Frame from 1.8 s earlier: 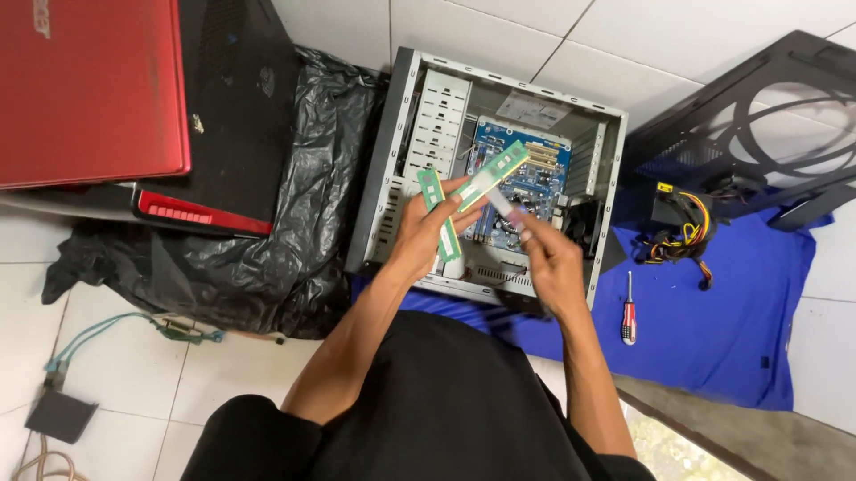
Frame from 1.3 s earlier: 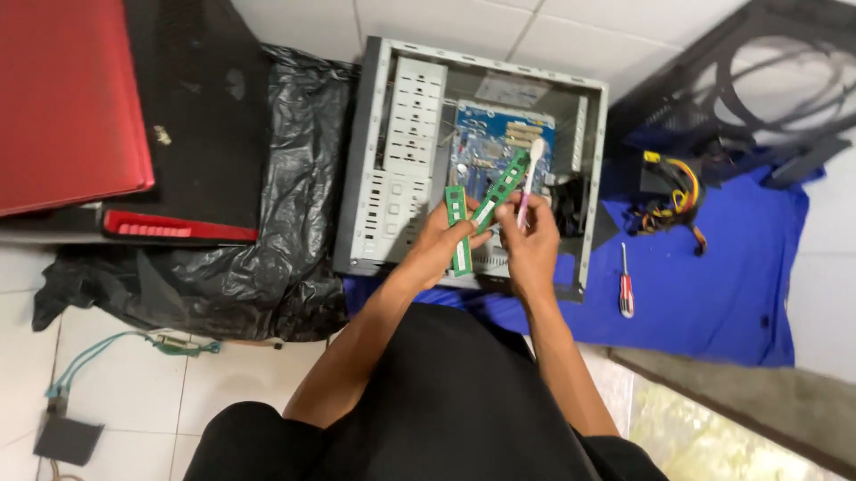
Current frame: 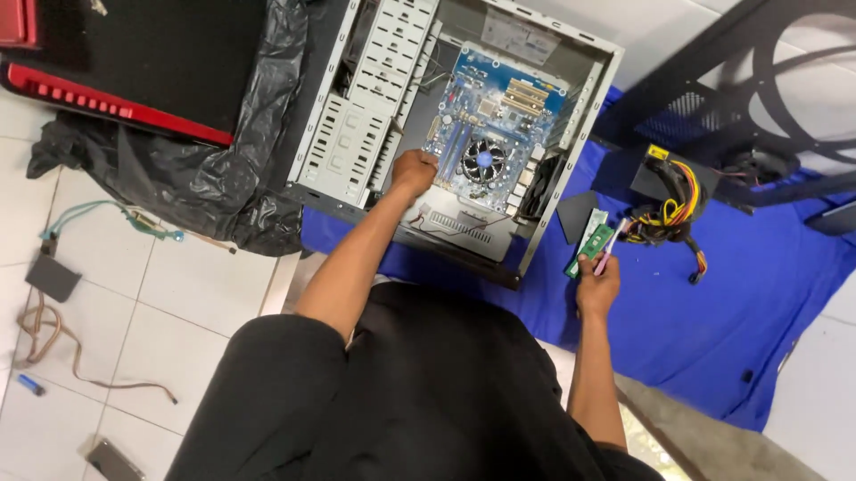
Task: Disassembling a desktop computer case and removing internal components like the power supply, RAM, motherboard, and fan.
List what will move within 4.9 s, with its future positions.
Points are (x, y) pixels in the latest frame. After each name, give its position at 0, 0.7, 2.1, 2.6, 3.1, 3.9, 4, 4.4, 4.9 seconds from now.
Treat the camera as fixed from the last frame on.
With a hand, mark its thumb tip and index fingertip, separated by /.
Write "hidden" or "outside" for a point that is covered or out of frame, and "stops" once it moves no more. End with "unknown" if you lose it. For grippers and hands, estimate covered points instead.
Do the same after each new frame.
pink toothbrush: (610, 246) (610, 244) (541, 277) (541, 277) hidden hidden hidden hidden hidden
screwdriver with stars-and-stripes handle: hidden hidden (605, 289) (635, 267) (498, 41) stops
left hand: (431, 167)/(434, 162) (456, 174)/(451, 167) (449, 199)/(441, 184) (439, 205)/(438, 184) (448, 182)/(435, 155) stops
right hand: (581, 255)/(592, 256) (583, 256)/(607, 251) (587, 299)/(611, 299) (637, 278)/(663, 274) (506, 63)/(535, 39) (500, 55)/(527, 35) stops

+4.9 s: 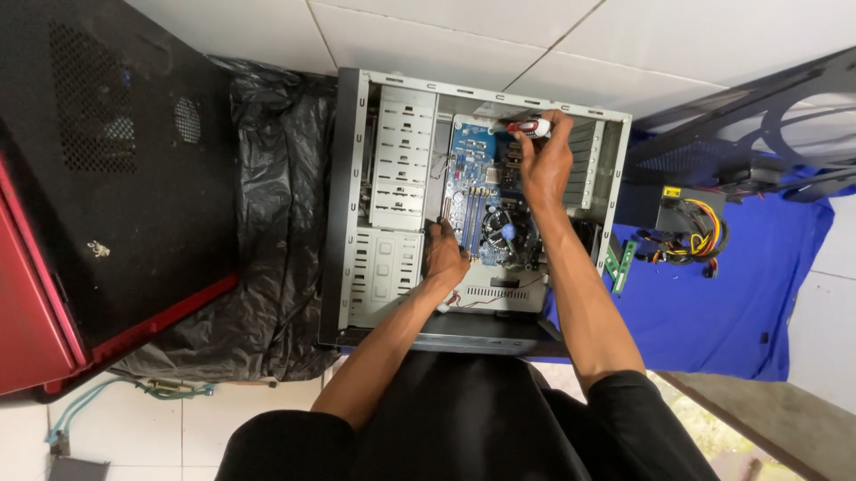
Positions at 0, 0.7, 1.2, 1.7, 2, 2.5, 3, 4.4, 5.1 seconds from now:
screwdriver with stars-and-stripes handle: (526, 128) (516, 132) (510, 127) (508, 125) (508, 126) (508, 122) (508, 118) (481, 125) (453, 167)
left hand: (467, 252)/(443, 221) (475, 225)/(456, 197) (498, 143)/(506, 128) (491, 143)/(500, 122) (492, 135)/(499, 122) (498, 133)/(499, 126) (498, 134)/(504, 122) (497, 138)/(492, 114) (457, 166)/(460, 148)
right hand: (515, 132)/(546, 116) (507, 132)/(523, 118) (515, 136)/(510, 133) (497, 130)/(515, 113) (507, 132)/(513, 112) (513, 130)/(511, 115) (508, 122)/(514, 112) (531, 130)/(530, 133) (522, 164)/(510, 154)

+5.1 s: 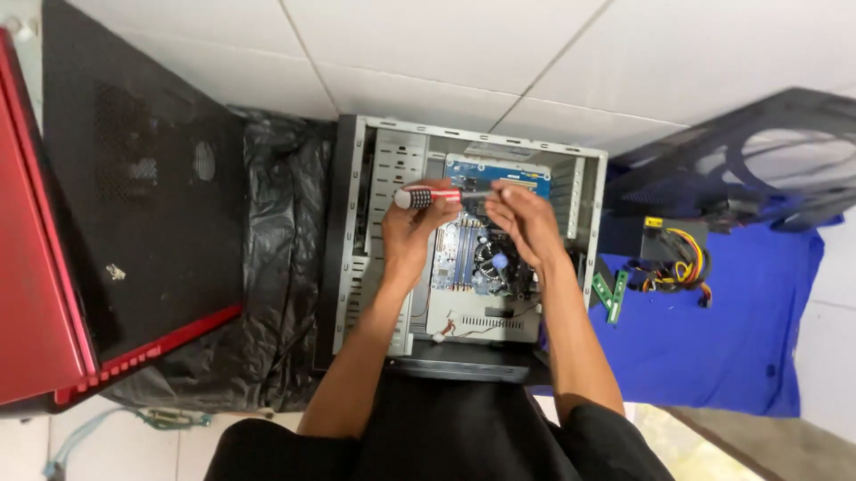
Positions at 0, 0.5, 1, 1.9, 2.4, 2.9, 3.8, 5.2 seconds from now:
screwdriver with stars-and-stripes handle: (439, 196) (474, 287) (469, 305) (628, 333) (605, 330) (625, 316) (378, 226) (394, 238)
left hand: (442, 195)/(445, 179) (497, 311)/(490, 294) (485, 329)/(478, 324) (504, 296)/(515, 288) (495, 284)/(500, 283) (543, 331)/(523, 294) (387, 261)/(372, 254) (480, 271)/(481, 267)
right hand: (507, 191)/(496, 183) (641, 321)/(646, 316) (609, 320)/(614, 323) (619, 345)/(623, 366) (600, 331)/(605, 339) (628, 346)/(639, 332) (516, 275)/(522, 272) (518, 279)/(521, 275)

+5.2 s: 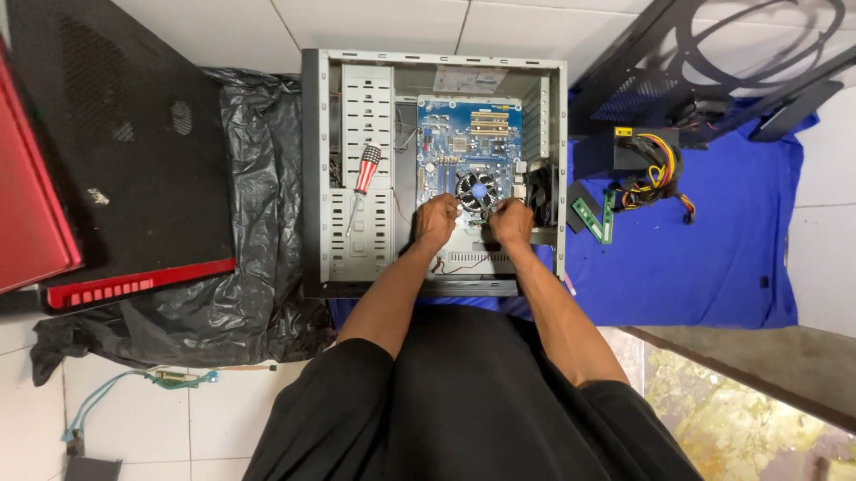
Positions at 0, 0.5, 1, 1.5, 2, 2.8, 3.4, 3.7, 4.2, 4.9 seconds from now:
round CPU cooler fan with heatsink: (477, 191) (477, 191) (477, 191) (477, 191) (477, 191) (482, 190) (480, 190) (484, 186) (460, 196) (646, 225)
left hand: (456, 212)/(457, 208) (463, 209)/(455, 205) (465, 210)/(460, 204) (471, 216)/(459, 206) (456, 172)/(472, 171) (459, 171)/(469, 170) (461, 187)/(462, 182) (464, 178)/(459, 169) (431, 171)/(458, 164) (490, 202)/(486, 182)
right hand: (493, 216)/(496, 212) (496, 213)/(499, 206) (499, 212)/(500, 206) (507, 195)/(506, 193) (501, 170)/(502, 168) (504, 177)/(493, 171) (474, 185)/(483, 168) (479, 186)/(490, 154) (478, 239)/(492, 216) (664, 242)/(674, 231)

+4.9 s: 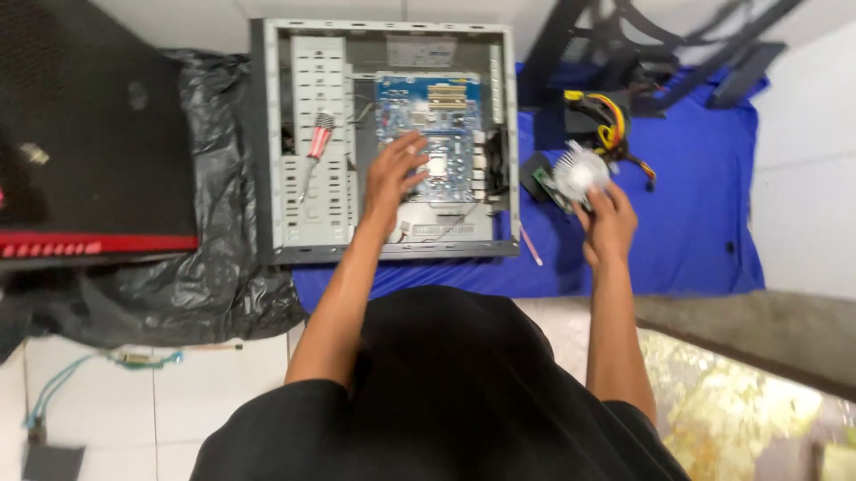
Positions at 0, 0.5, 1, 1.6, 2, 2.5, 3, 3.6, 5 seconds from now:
round CPU cooler fan with heatsink: (580, 175) (560, 210) (552, 218) stops
blue motherboard: (431, 140) (431, 140) (431, 140) (431, 140) (431, 140) (418, 150) (423, 148) (423, 148) (435, 121)
left hand: (413, 149)/(414, 135) (400, 182)/(385, 173) (411, 162)/(410, 157) (416, 160)/(412, 153) (413, 189)/(414, 190) (409, 214)/(412, 214) (379, 163)/(364, 164) (370, 145)/(373, 162) (349, 142)/(365, 167)
right hand: (596, 188)/(607, 179) (570, 217)/(578, 218) (493, 188)/(486, 179) (469, 187)/(463, 184) (467, 187)/(462, 185) (442, 181)/(439, 165) (431, 199)/(430, 201) (445, 188)/(448, 199) (455, 187)/(456, 157)

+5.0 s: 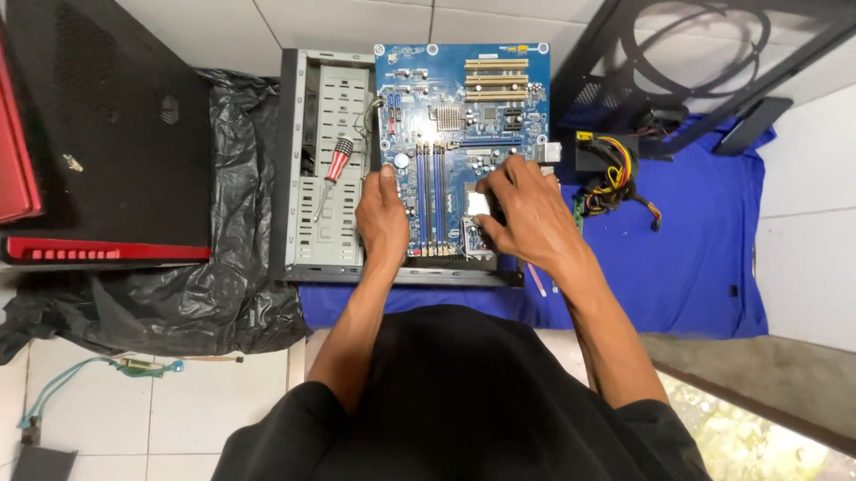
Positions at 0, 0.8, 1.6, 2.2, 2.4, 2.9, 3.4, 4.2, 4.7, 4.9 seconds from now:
blue motherboard: (463, 151) (456, 167) (549, 213) (523, 194) (514, 198) (506, 197) (496, 199) (494, 198) (551, 190) (616, 217)
square silver CPU chip: (477, 204) (613, 267) hidden hidden hidden hidden hidden hidden hidden hidden
thin front-panel wire bundle: (370, 114) (370, 114) (370, 114) (370, 114) (370, 114) (426, 152) (420, 155) (412, 157) (339, 146) (339, 146)
left hand: (384, 170)/(396, 194) (392, 188)/(402, 203) (493, 239)/(498, 255) (395, 202)/(386, 190) (396, 190)/(385, 161) (434, 168)/(430, 163) (422, 167)/(423, 160) (413, 158)/(409, 157) (288, 109)/(279, 102) (281, 131)/(266, 120)
right hand: (481, 221)/(486, 193) (622, 269)/(629, 264) (641, 252)/(624, 249) (602, 243)/(595, 249) (590, 242)/(585, 250) (574, 233)/(570, 237) (559, 234)/(556, 240) (557, 234)/(555, 241) (607, 255)/(594, 253) (665, 287)/(652, 279)

